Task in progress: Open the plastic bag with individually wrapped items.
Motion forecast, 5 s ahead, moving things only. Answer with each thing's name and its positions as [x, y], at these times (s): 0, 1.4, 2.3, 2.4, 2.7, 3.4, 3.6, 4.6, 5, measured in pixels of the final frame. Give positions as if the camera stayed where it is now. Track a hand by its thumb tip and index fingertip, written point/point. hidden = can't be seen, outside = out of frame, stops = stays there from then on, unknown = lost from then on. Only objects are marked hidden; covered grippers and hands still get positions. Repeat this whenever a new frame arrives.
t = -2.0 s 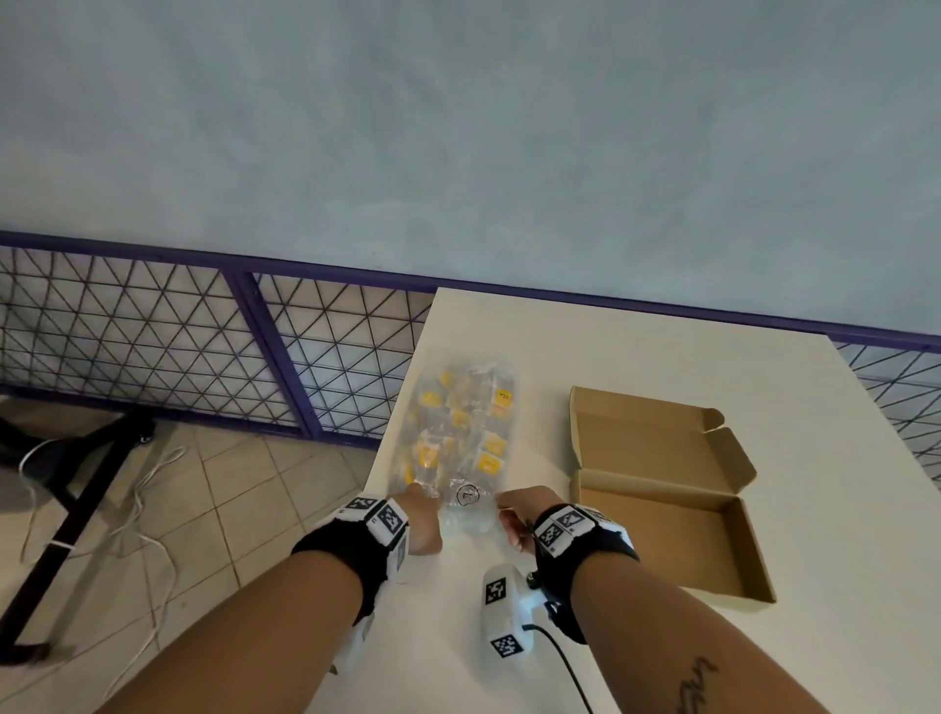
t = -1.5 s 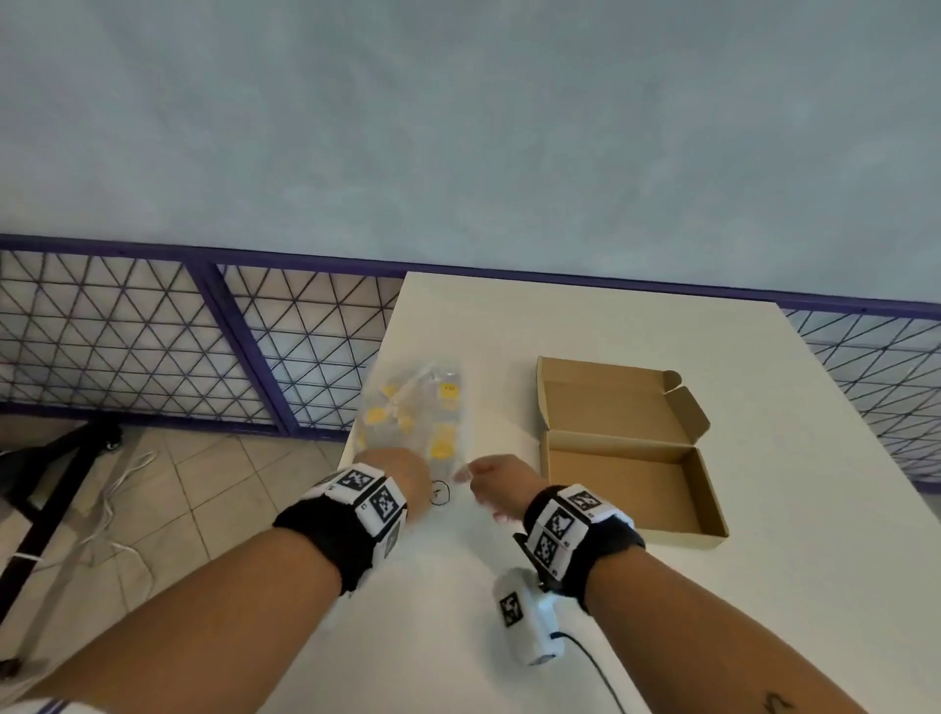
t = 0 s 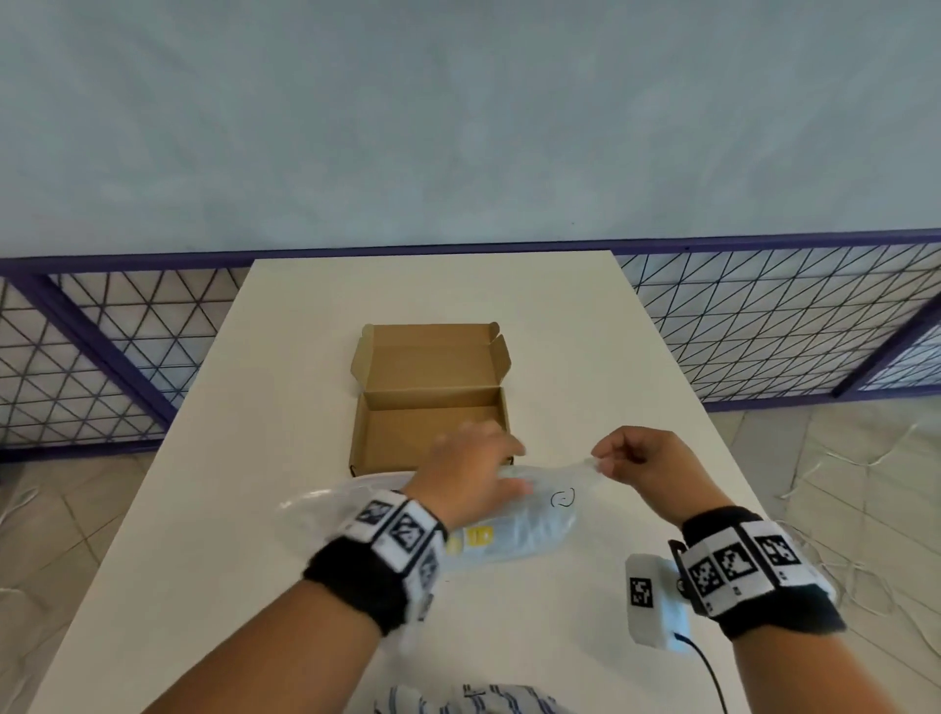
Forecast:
clear plastic bag of wrapped packets: [470, 523] [418, 513] [437, 495] stops
left hand: [536, 480]/[527, 447] [273, 483]/[265, 492] [328, 470]/[335, 428] [347, 477]/[356, 435] unknown
right hand: [595, 464]/[596, 462] [577, 446]/[565, 448] [544, 463]/[533, 448] [540, 464]/[535, 444] unknown

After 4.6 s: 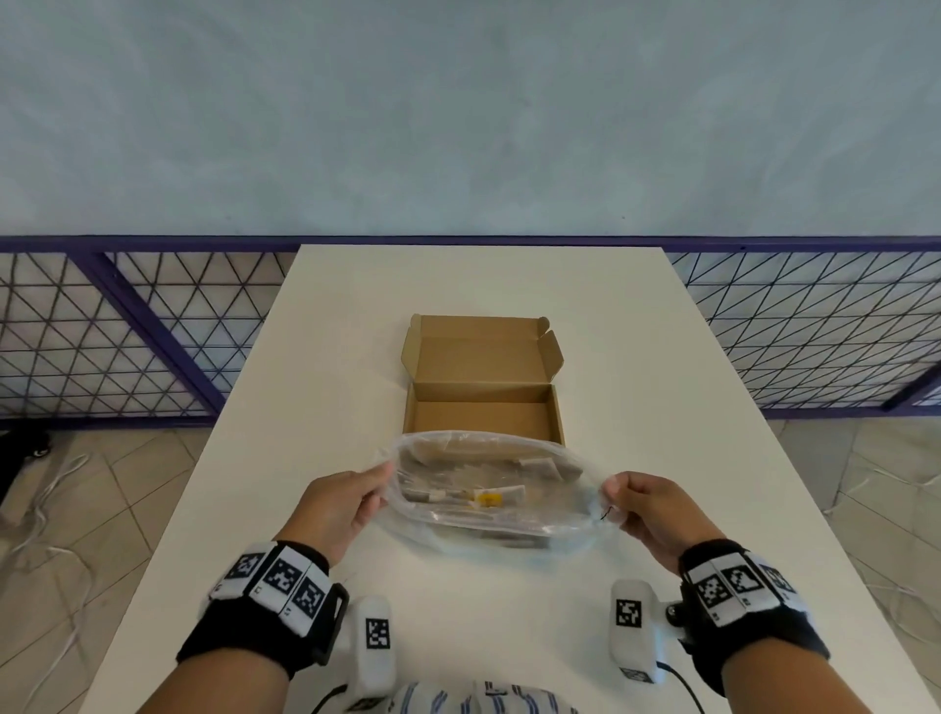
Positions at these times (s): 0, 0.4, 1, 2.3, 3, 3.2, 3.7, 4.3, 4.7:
clear plastic bag of wrapped packets: [496, 492] [495, 494] [496, 504] [499, 511] [339, 449] [328, 441] [326, 421] [340, 402] [345, 403]
left hand: [391, 464]/[384, 479] [375, 464]/[384, 468] [375, 472]/[375, 487] [402, 494]/[391, 501] [291, 339]/[312, 324] [321, 395]/[335, 381] [297, 443]/[309, 442] [323, 442]/[318, 436] [342, 452]/[355, 447]
right hand: [605, 485]/[603, 500] [611, 494]/[615, 504] [625, 476]/[615, 485] [597, 488]/[602, 492] [418, 504]/[379, 484] [375, 521]/[351, 487] [367, 439]/[378, 429] [355, 486]/[344, 456] [387, 491]/[375, 473]

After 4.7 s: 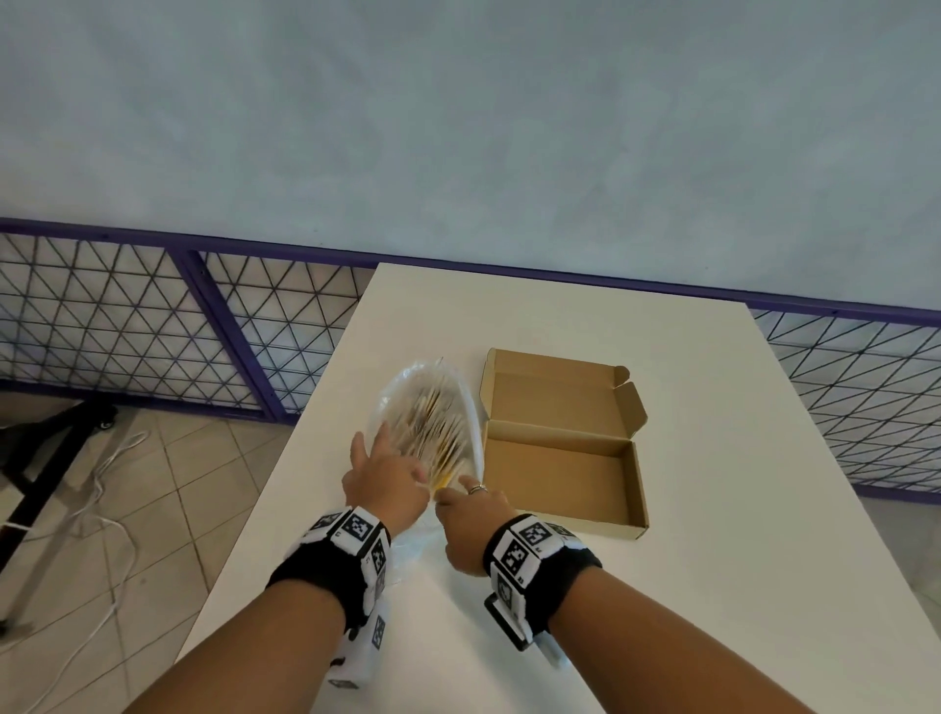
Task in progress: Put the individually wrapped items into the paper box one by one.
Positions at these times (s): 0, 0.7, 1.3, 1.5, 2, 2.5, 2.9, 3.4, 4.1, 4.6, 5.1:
clear packets with yellow labels: hidden [477, 422] [508, 422] [520, 425] [553, 428] [556, 443] [549, 449] [558, 441] [572, 426] [585, 414] [589, 426]
left hand: [419, 486]/[433, 484] [468, 402]/[463, 409] [501, 441]/[502, 423] [511, 447]/[511, 422] [494, 453]/[492, 412] [506, 414]/[516, 410] [526, 405]/[547, 402] [428, 467]/[434, 472] [446, 404]/[461, 388] [576, 404]/[576, 400] [583, 383]/[568, 375]
right hand: [462, 535]/[446, 511] [478, 442]/[499, 384] [538, 449]/[543, 438] [539, 436]/[542, 442] [575, 444]/[570, 421] [584, 448]/[586, 450] [568, 454]/[575, 451] [581, 446]/[572, 434] [592, 436]/[594, 440] [596, 429]/[604, 436] [583, 443]/[585, 431]

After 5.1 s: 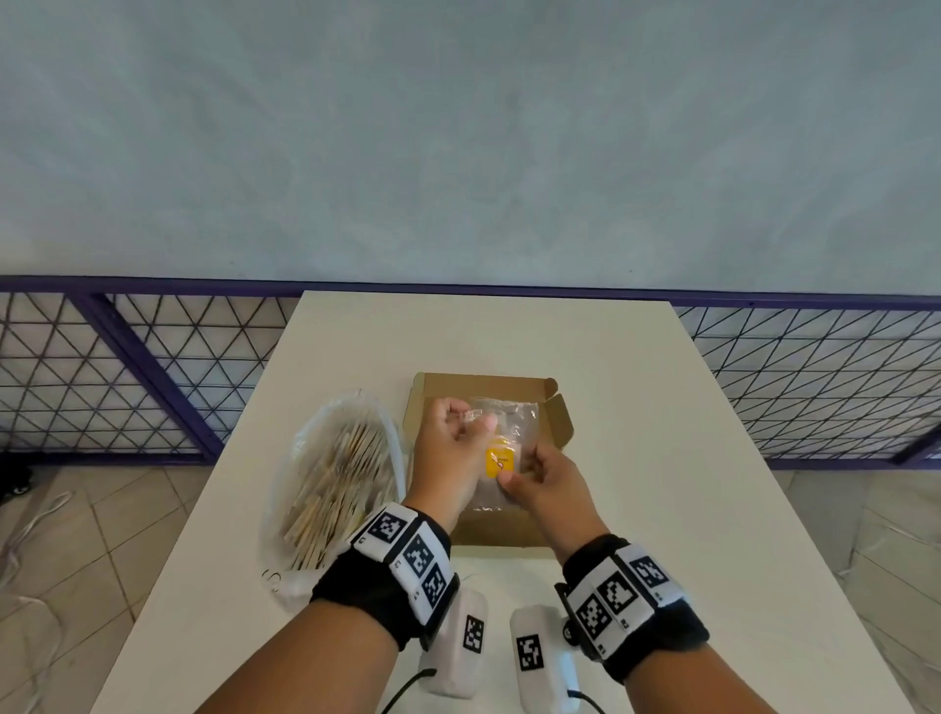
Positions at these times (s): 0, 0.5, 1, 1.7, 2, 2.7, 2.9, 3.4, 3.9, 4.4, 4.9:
clear packets with yellow labels: [501, 453] [489, 513] [495, 508] [512, 508] [512, 508] [520, 464] [514, 487] [515, 479] [513, 475] [517, 474] [534, 477]
left hand: [490, 410]/[474, 403] [471, 516]/[481, 489] [482, 516]/[485, 508] [479, 509]/[481, 511] [488, 515]/[495, 502] [438, 445]/[443, 449] [439, 466]/[445, 467] [439, 450]/[451, 449] [453, 451]/[451, 448] [445, 447]/[446, 422] [358, 500]/[360, 470]
right hand: [497, 471]/[500, 459] [505, 514]/[501, 496] [502, 526]/[504, 512] [519, 519]/[521, 495] [520, 522]/[516, 495] [543, 455]/[527, 454] [538, 465]/[532, 466] [546, 465]/[533, 456] [549, 460]/[541, 455] [547, 455]/[529, 431] [572, 529]/[558, 521]

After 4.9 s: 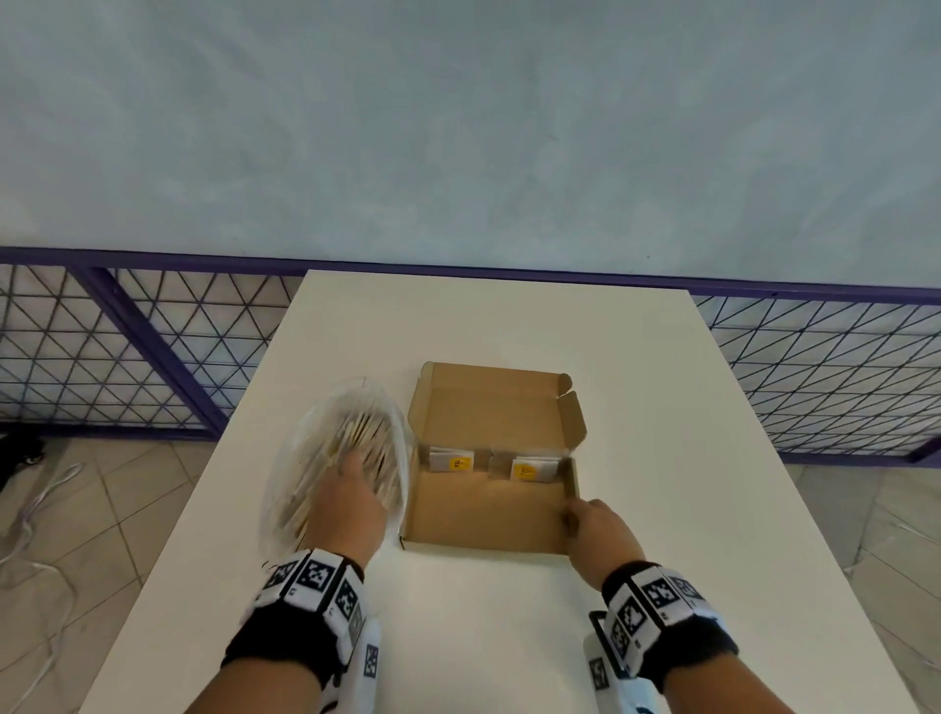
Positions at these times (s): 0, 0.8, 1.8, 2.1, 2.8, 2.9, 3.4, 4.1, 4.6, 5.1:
clear packets with yellow labels: hidden hidden [500, 437] [517, 437] [478, 451] [481, 467] [487, 525] [492, 473] [484, 464] [481, 468]
clear packet with yellow label: hidden hidden hidden hidden [560, 459] [542, 484] [527, 517] [531, 471] stops
left hand: [358, 491]/[361, 460] [342, 498]/[344, 504] [486, 399]/[515, 416] [528, 457]/[551, 457] [477, 463]/[482, 448] [484, 472]/[489, 460] [475, 530]/[488, 510] [461, 464]/[470, 462] [447, 448]/[456, 447] [457, 479]/[457, 483]
right hand: [578, 528]/[563, 518] [597, 536]/[574, 515] [525, 453]/[505, 414] [528, 437]/[526, 433] [567, 443]/[555, 437] [555, 453]/[547, 453] [531, 528]/[523, 517] [560, 462]/[545, 458] [562, 455]/[548, 445] [544, 491]/[524, 480]

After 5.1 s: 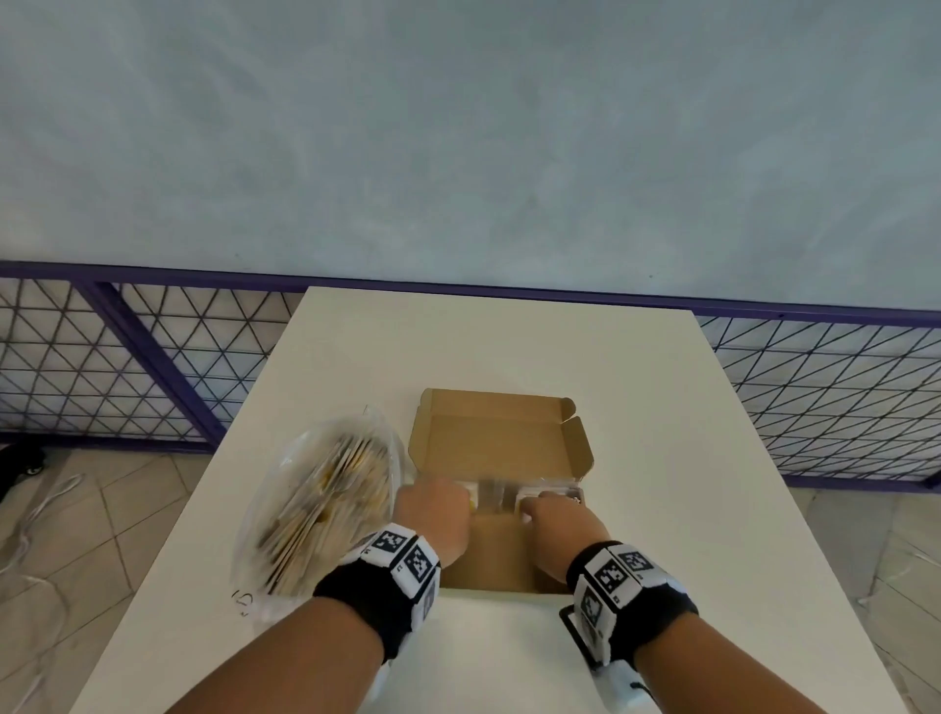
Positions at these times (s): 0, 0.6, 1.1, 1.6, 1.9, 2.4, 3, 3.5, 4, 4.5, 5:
clear packets with yellow labels: [473, 498] [454, 512] [454, 512] [454, 512] [454, 512] [454, 512] [454, 512] [454, 512] [454, 512] hidden hidden
clear packets with yellow labels: hidden hidden [340, 505] [448, 477] [483, 476] [508, 482] [491, 506] [476, 476] [495, 461] [506, 496] [501, 499]
left hand: [449, 507]/[450, 510] [292, 538]/[293, 532] [316, 493]/[302, 522] [391, 448]/[428, 471] [459, 492]/[462, 502] [430, 453]/[437, 461] [492, 480]/[497, 469] [438, 446]/[432, 462] [433, 448]/[436, 446] [479, 473]/[487, 473] [489, 465]/[488, 461]
right hand: [540, 521]/[520, 509] [454, 536]/[435, 541] [350, 587]/[366, 475] [444, 494]/[428, 474] [469, 492]/[487, 505] [552, 473]/[533, 483] [493, 496]/[520, 507] [529, 494]/[506, 500] [542, 481]/[537, 503] [567, 472]/[557, 479] [509, 502]/[512, 504]

